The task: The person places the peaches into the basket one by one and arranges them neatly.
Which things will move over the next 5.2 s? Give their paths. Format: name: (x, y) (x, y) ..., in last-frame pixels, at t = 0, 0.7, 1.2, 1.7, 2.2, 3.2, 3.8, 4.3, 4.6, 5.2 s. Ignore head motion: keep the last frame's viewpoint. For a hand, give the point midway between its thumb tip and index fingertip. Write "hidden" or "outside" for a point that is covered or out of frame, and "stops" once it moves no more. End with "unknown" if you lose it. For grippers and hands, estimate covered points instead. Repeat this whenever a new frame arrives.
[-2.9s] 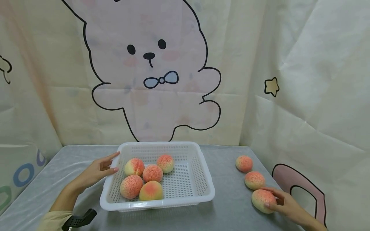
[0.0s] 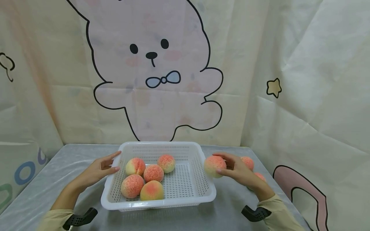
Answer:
speckled pink and yellow peach: (214, 166) (202, 166) (192, 171) (182, 179) (177, 189) (175, 193) stops
right hand: (217, 164) (204, 164) (192, 168) (181, 177) (176, 189) (174, 191) (175, 184) (197, 167) (213, 164) (237, 166)

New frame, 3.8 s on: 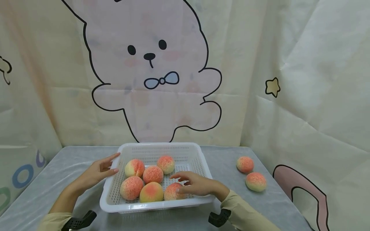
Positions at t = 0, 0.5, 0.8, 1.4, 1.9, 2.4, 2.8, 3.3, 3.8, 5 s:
right hand: (175, 185) (196, 168) (213, 165) (237, 166) (249, 165) (257, 169) (257, 175) (257, 177) (257, 177) (255, 172)

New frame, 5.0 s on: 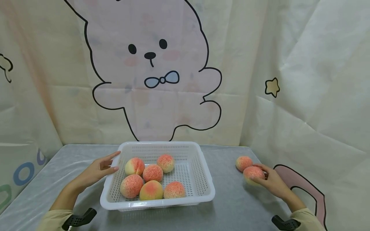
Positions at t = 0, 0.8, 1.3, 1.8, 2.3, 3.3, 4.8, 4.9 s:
speckled pink and yellow peach: (254, 175) (238, 168) (224, 163) (209, 159) (197, 161) (180, 167) (176, 174) (176, 174)
right hand: (254, 171) (239, 165) (224, 161) (210, 157) (197, 159) (178, 166) (174, 170) (174, 170)

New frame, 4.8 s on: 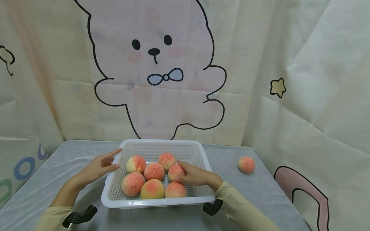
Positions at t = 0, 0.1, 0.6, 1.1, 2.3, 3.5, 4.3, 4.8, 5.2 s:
right hand: (176, 169) (175, 169) (181, 167) (189, 161) (217, 149) (248, 155) (251, 164) (250, 163) (249, 161)

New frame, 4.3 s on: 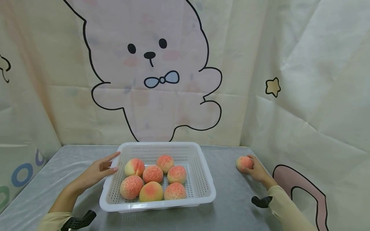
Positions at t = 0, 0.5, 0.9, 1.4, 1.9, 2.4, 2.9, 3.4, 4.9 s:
speckled pink and yellow peach: (245, 164) (244, 164) (244, 162) (238, 155) (228, 150) (216, 151) (209, 152) (201, 150) (188, 149)
right hand: (249, 163) (248, 163) (247, 160) (240, 154) (230, 149) (218, 150) (211, 151) (203, 150) (189, 148)

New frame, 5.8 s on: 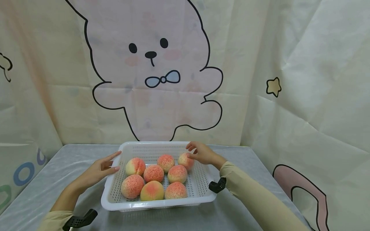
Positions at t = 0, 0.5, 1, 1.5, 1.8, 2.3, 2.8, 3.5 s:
right hand: (189, 154) (190, 152) (194, 148) (198, 147) (203, 144) (211, 145) (215, 148) unknown

